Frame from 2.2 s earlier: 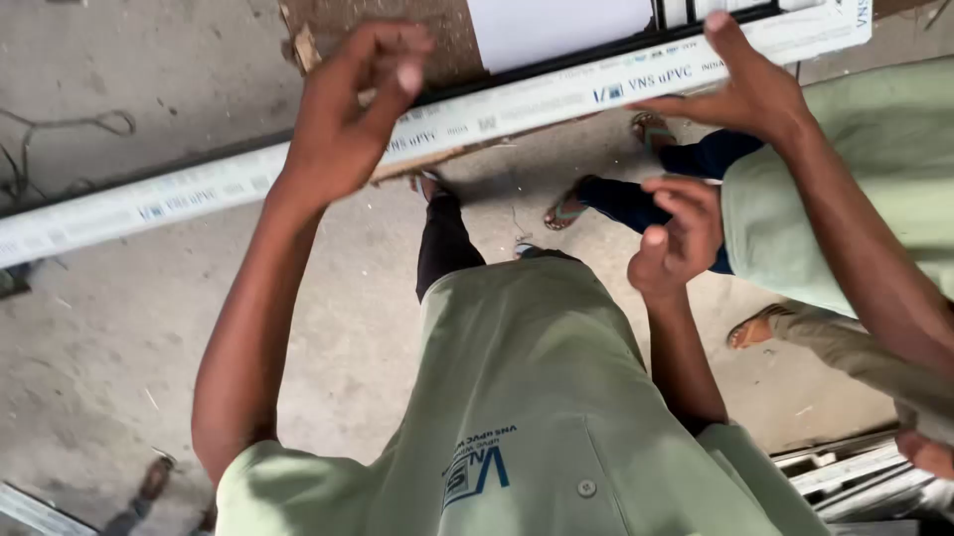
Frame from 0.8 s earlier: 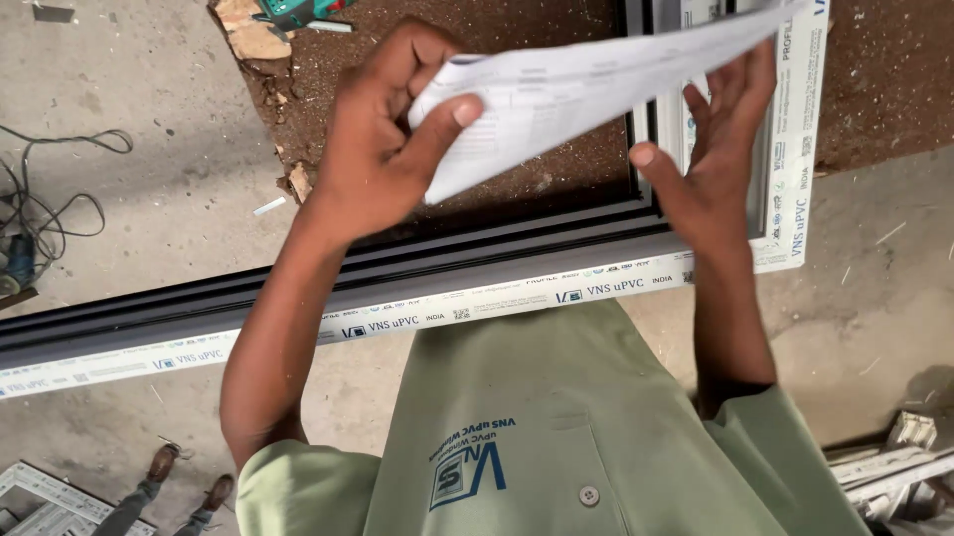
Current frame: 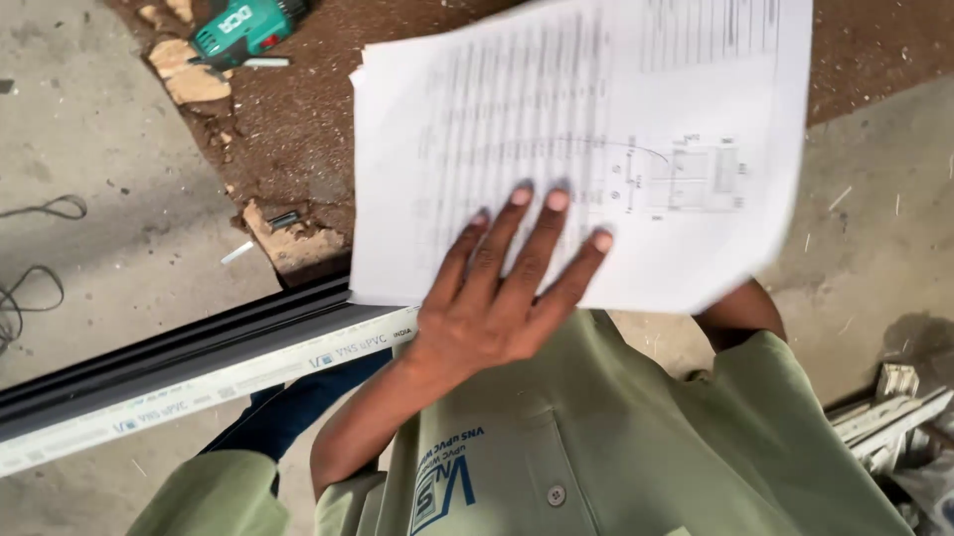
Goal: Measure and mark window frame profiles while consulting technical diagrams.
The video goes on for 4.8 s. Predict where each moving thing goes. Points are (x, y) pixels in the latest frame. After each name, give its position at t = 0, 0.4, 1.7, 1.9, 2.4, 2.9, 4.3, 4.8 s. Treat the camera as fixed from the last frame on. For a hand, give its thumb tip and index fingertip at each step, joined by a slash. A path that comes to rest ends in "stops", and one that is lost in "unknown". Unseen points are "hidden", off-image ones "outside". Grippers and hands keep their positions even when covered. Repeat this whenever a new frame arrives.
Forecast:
stapled white printed sheets: (581, 156) (539, 116) (508, 147) (560, 144) (600, 149) (599, 151) (519, 39) (557, 13)
left hand: (575, 259)/(593, 230) (533, 232)/(557, 202) (418, 257)/(418, 205) (354, 272)/(381, 214) (346, 307)/(386, 254) (317, 296)/(322, 251) (305, 30)/(320, 46) (384, 54)/(367, 59)
right hand: (675, 121)/(633, 74) (599, 282)/(583, 172) (603, 158)/(633, 45) (642, 189)/(672, 151) (654, 216)/(686, 167) (645, 215)/(682, 192) (539, 90)/(545, 35) (569, 67)/(578, 28)

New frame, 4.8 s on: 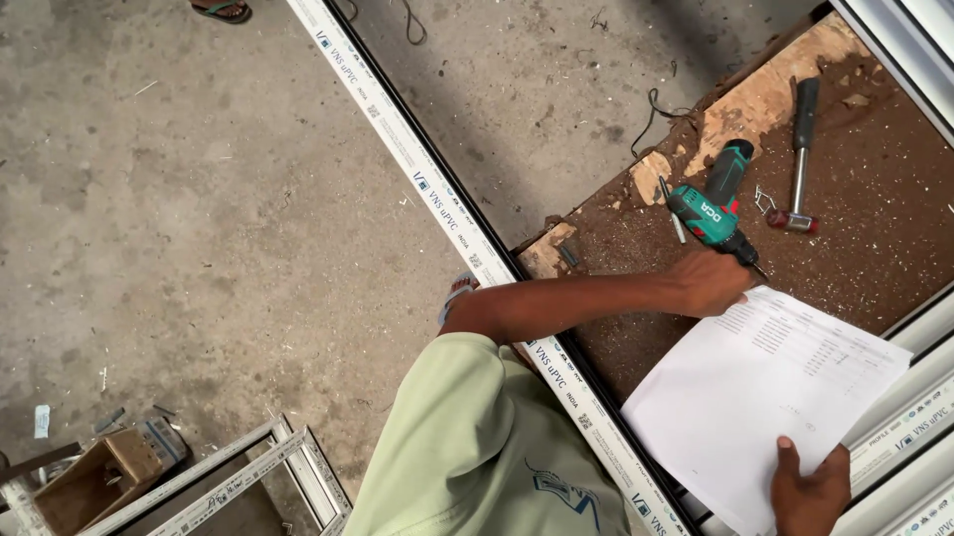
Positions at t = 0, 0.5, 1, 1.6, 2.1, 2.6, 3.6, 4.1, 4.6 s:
stapled white printed sheets: (760, 405) (740, 386) (719, 380) (780, 383) (837, 414) (828, 419) (835, 454) (795, 436) (775, 424)
left hand: (742, 304)/(727, 291) (689, 311)/(686, 296) (681, 335)/(689, 309) (773, 326)/(774, 314) (781, 357)/(775, 345) (760, 369)/(748, 355) (761, 378)/(755, 366) (752, 330)/(744, 332) (718, 313)/(709, 319)
right hand: (781, 440)/(810, 438) (765, 425)/(789, 424) (738, 423)/(769, 425) (815, 432)/(854, 419) (847, 494)/(876, 479) (837, 500)/(841, 483) outside/(861, 524) (827, 534)/(818, 509) (798, 524)/(792, 500)

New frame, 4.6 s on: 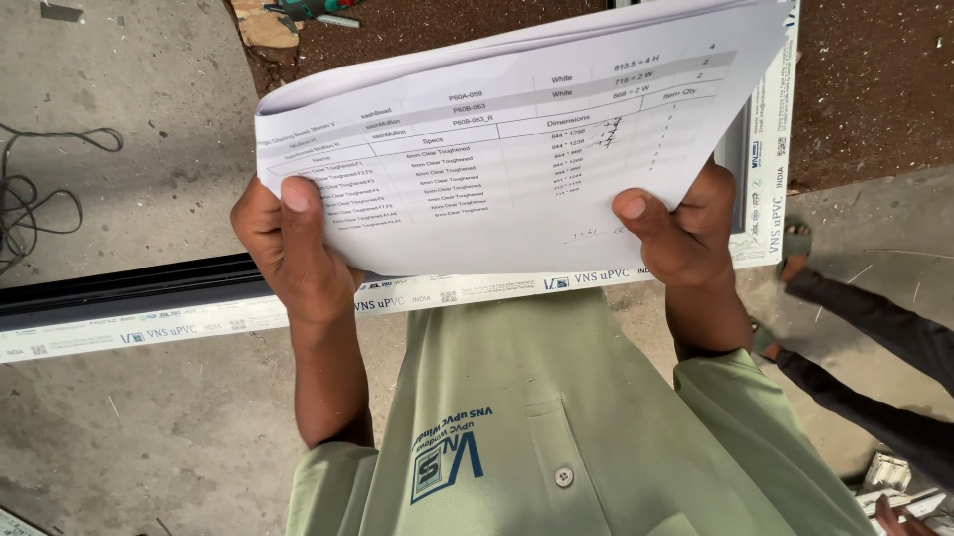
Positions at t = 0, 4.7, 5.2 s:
stapled white printed sheets: (499, 161) (566, 33) (567, 50)
left hand: (293, 189)/(337, 169) (479, 114)/(484, 95) (487, 130)/(497, 95)

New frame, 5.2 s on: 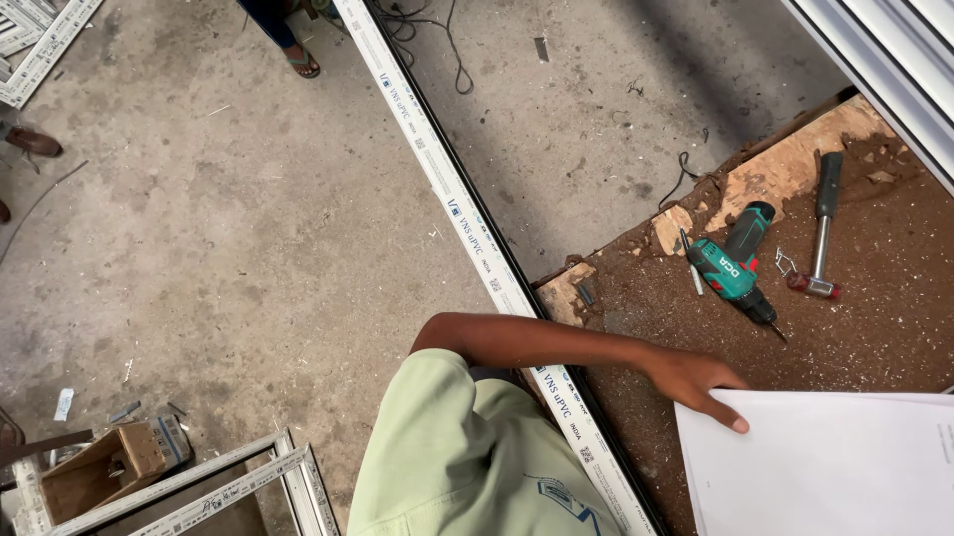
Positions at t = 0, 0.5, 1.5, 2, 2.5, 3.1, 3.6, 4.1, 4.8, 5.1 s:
stapled white printed sheets: (827, 469) (835, 472) (808, 456) (829, 460) (826, 468) (802, 441) (812, 473) (823, 505) (847, 525) (854, 525)
left hand: (740, 426)/(743, 416) (731, 431)/(718, 435) (731, 405)/(713, 391) (779, 363)/(802, 348) (777, 370)/(793, 352) (767, 365)/(780, 342) (776, 385)/(790, 360) (769, 422)/(801, 386) (753, 447)/(813, 391) (755, 446)/(815, 392)

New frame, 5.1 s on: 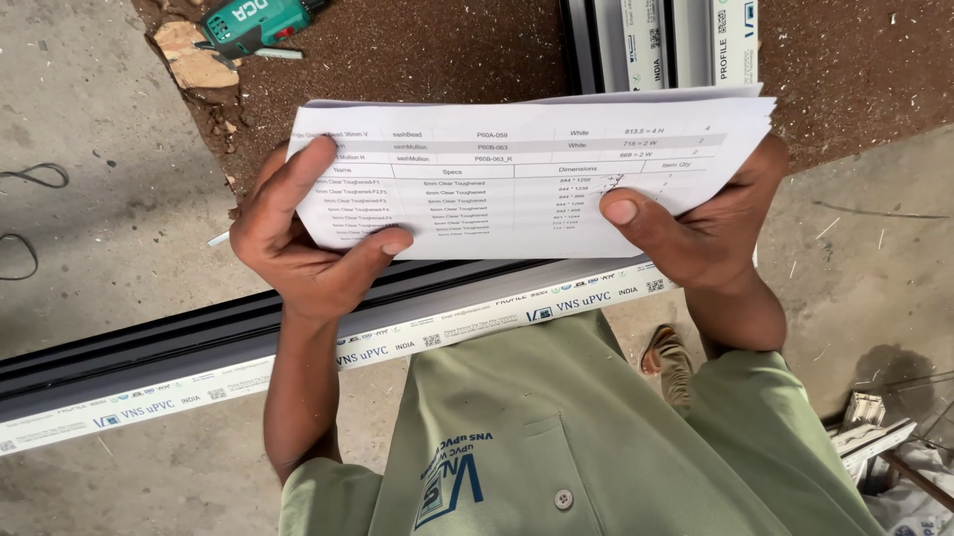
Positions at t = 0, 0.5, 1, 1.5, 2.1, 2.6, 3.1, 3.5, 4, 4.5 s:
stapled white printed sheets: (514, 176) (510, 187) (505, 176) (501, 168) (498, 167) (417, 84) (482, 97) (472, 98) (461, 44) (422, 52)
left hand: (407, 234)/(324, 142) (402, 231)/(321, 142) (398, 222)/(313, 132) (398, 215)/(316, 119) (397, 207)/(317, 113) (316, 108)/(208, 41) (377, 126)/(332, 67) (400, 133)/(359, 81) (372, 74)/(297, 10) (320, 84)/(275, 20)
right hand: (621, 193)/(626, 147) (618, 190)/(620, 138) (615, 188)/(628, 119) (609, 179)/(622, 112) (603, 175)/(608, 129) (509, 129)/(531, 40) (526, 95)/(532, 44) (532, 82)/(537, 46) (539, 50)/(553, 9) (533, 87)/(557, 47)

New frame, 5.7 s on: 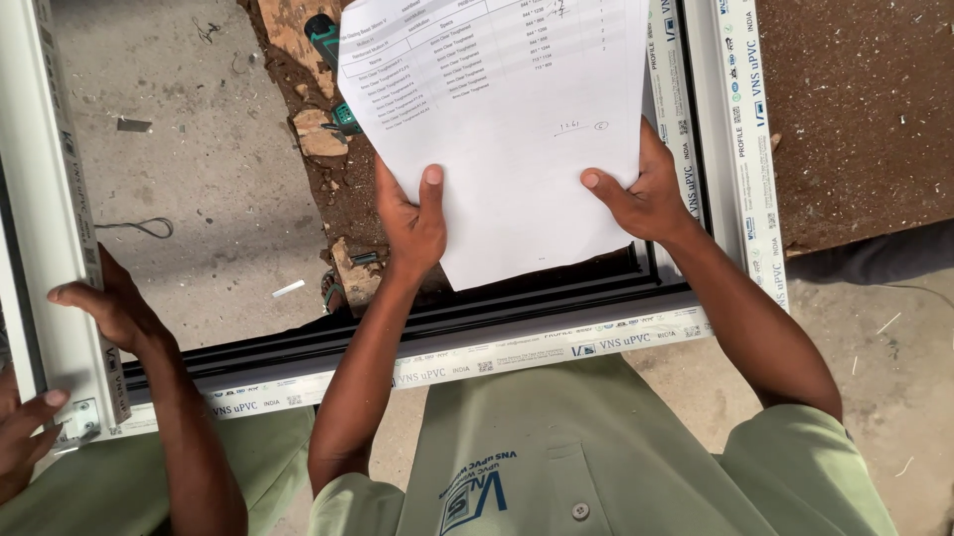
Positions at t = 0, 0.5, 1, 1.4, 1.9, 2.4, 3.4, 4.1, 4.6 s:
stapled white printed sheets: (504, 119) (502, 121) (503, 123) (501, 126) (509, 144) stops
left hand: (435, 167)/(406, 125) (435, 170)/(400, 124) (434, 171)/(408, 131) (433, 174)/(406, 133) (430, 200)/(402, 155) (429, 207)/(402, 163) stops
right hand: (584, 173)/(597, 114) (584, 174)/(594, 118) (583, 177)/(595, 118) (585, 180)/(596, 120) (597, 207)/(609, 146) (598, 219)/(610, 161) stops

